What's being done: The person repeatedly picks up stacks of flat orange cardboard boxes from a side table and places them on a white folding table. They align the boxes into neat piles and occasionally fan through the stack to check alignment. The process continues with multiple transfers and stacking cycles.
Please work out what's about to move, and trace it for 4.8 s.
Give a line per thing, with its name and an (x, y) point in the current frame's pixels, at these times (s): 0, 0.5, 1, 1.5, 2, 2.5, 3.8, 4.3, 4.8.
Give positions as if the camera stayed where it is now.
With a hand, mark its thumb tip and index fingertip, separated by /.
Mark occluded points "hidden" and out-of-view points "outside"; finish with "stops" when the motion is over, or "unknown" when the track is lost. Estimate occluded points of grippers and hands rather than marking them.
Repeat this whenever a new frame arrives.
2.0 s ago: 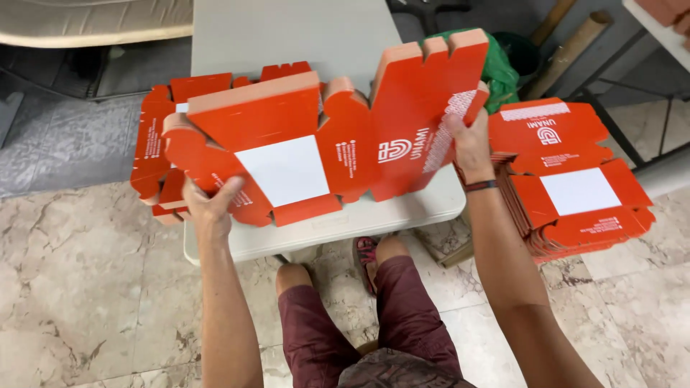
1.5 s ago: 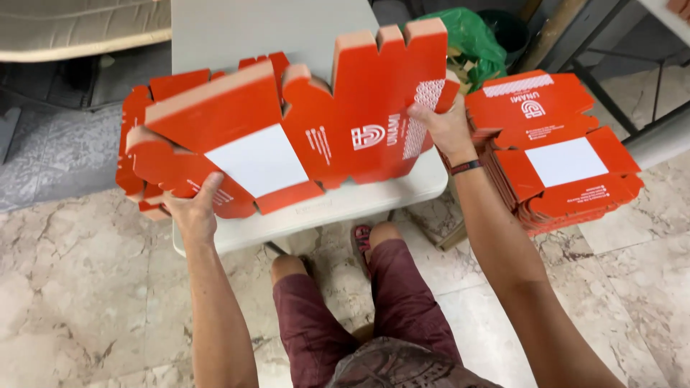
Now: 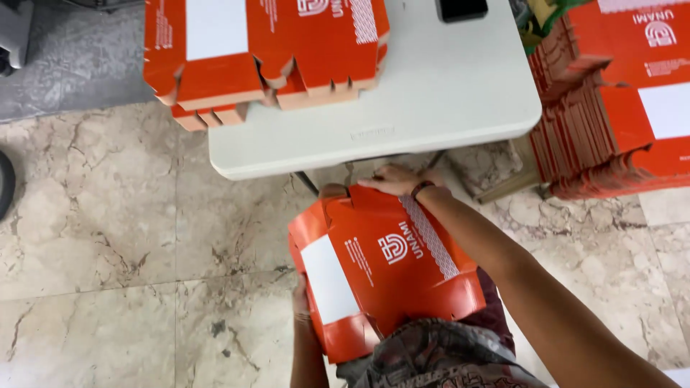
bundle of flat orange cardboard boxes: (372, 269) (369, 271) (359, 269) (371, 269) (376, 277) (378, 271) (388, 254) (394, 255) (394, 256)
left hand: (302, 274)/(316, 267) (287, 296)/(283, 278) (276, 282)/(270, 263) (257, 270)/(225, 251) (304, 236)/(327, 251) (306, 215)/(302, 246) (295, 241)/(308, 266) (302, 236)/(310, 262) (304, 235)/(310, 262)
right hand: (357, 180)/(382, 195) (357, 182)/(388, 187) (362, 190)/(406, 175) (337, 234)/(387, 217) (338, 271)/(378, 237) (504, 264)/(460, 229) (458, 249)/(443, 237) (469, 282)/(452, 246) (462, 260)/(448, 233)

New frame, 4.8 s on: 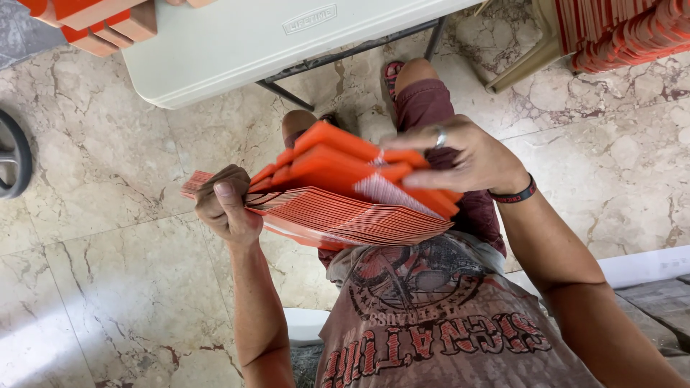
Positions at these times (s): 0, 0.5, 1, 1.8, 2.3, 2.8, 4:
left hand: (222, 185)/(248, 207) (226, 179)/(252, 203) (227, 180)/(253, 204) (230, 174)/(253, 202) (230, 176)/(255, 200) (233, 176)/(256, 200) (238, 168)/(243, 197)
right hand: (406, 191)/(385, 162) (409, 222)/(383, 176) (409, 211)/(387, 176) (400, 221)/(379, 179) (403, 210)/(383, 177) (395, 176)/(381, 170) (400, 197)/(385, 161)

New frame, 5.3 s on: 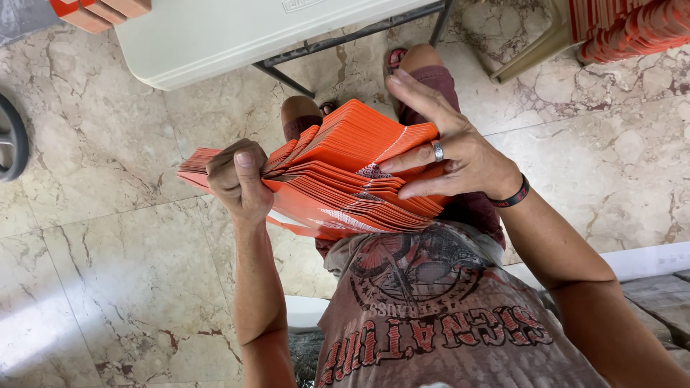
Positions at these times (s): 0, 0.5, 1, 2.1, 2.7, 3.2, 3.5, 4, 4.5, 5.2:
bundle of flat orange cardboard boxes: (321, 176) (320, 176) (319, 173) (315, 178) (316, 174) (317, 172) (317, 172) (318, 171) (320, 166) (333, 167)
left hand: (241, 150)/(245, 182) (247, 149)/(248, 182) (249, 147)/(249, 181) (251, 148)/(250, 181) (251, 147)/(250, 180) (251, 149)/(251, 181) (253, 149)/(252, 181) (255, 149)/(254, 180) (296, 98)/(296, 129) (380, 75)/(357, 82)
right hand: (398, 194)/(384, 164) (397, 180)/(379, 170) (400, 218)/(380, 161) (391, 175)/(376, 172) (387, 214)/(377, 168) (389, 200)/(380, 170) (389, 183)/(379, 172) (391, 191)/(383, 171) (411, 159)/(398, 154) (682, 4)/outside

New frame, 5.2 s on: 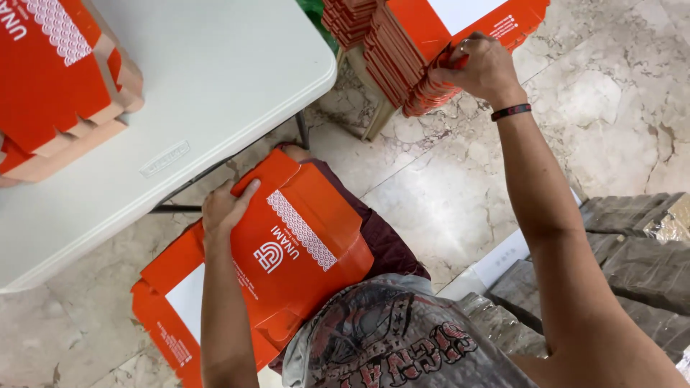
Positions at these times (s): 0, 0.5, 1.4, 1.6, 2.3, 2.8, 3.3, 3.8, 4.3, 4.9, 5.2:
flat orange cardboard box blank: (464, 13) (464, 13) outside outside (468, 1) outside (405, 78) (271, 248) (195, 320) (228, 292) (233, 288)
left hand: (256, 183)/(241, 193) (254, 183)/(234, 187) (255, 179)/(237, 182) (256, 179)/(239, 181) (255, 176)/(239, 180) (253, 175)/(235, 177) (319, 194)/(286, 161) (310, 263)/(282, 193) (174, 326)/(143, 299) (179, 355)/(142, 347) (128, 330)/(150, 327)
right hand: (432, 77)/(453, 69) (441, 68)/(449, 56) (458, 74)/(450, 50) (462, 73)/(451, 48) (475, 65)/(449, 47) (488, 30)/(504, 44) outside (238, 138)/(214, 144) (243, 178)/(215, 177) (294, 213)/(315, 167) (289, 192)/(320, 176)

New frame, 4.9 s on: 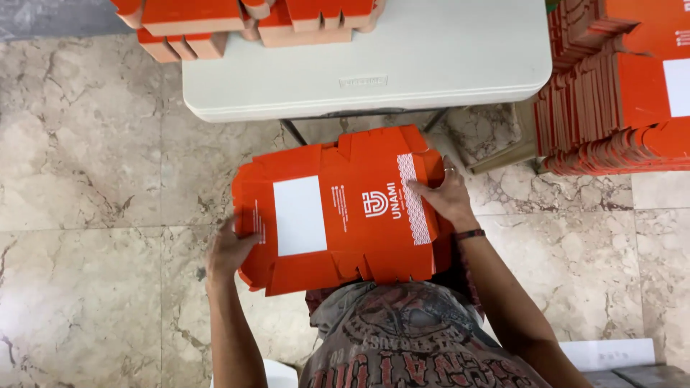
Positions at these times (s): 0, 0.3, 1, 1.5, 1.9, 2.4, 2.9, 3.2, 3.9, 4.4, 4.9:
bundle of flat orange cardboard boxes: (341, 210) (343, 211) (330, 225) (389, 198) (397, 209) (398, 233) (380, 10) outside outside outside outside
left hand: (264, 235)/(239, 212) (246, 191)/(246, 202) (254, 272)/(249, 253) (283, 235)/(278, 228) (292, 230)/(261, 192) (297, 233)/(286, 208) (153, 64)/(146, 67) outside (215, 36)/(144, 1) (194, 50)/(144, 8) outside
right hand: (409, 185)/(446, 158) (420, 164)/(443, 169) (397, 176)/(395, 164) (500, 203)/(505, 213) (545, 221)/(523, 198) (539, 212)/(524, 196) (644, 6)/outside outside outside outside outside

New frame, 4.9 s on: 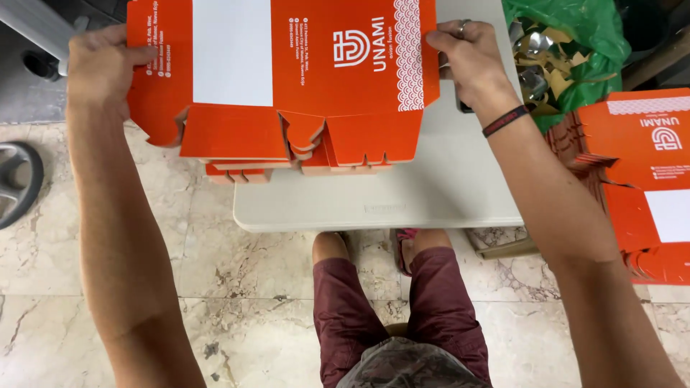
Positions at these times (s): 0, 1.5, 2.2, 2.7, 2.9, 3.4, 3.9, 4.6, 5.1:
bundle of flat orange cardboard boxes: (291, 59) (299, 89) (298, 90) (300, 87) (301, 89) stops
left hand: (156, 54)/(158, 30) (204, 171)/(199, 161) (205, 162)/(201, 159) (202, 164)/(192, 164) (205, 159)/(195, 160) (325, 196)/(314, 178) (344, 174)/(333, 166) (339, 173)/(333, 167) (197, 169)/(176, 156)
right hand: (429, 35)/(428, 37) (388, 73)/(415, 93) (381, 68)/(410, 96) (388, 62)/(408, 89) (383, 59)/(403, 86) (423, 130)/(423, 128) (388, 174)/(395, 152) (388, 167)/(390, 164) (421, 156)/(421, 145)

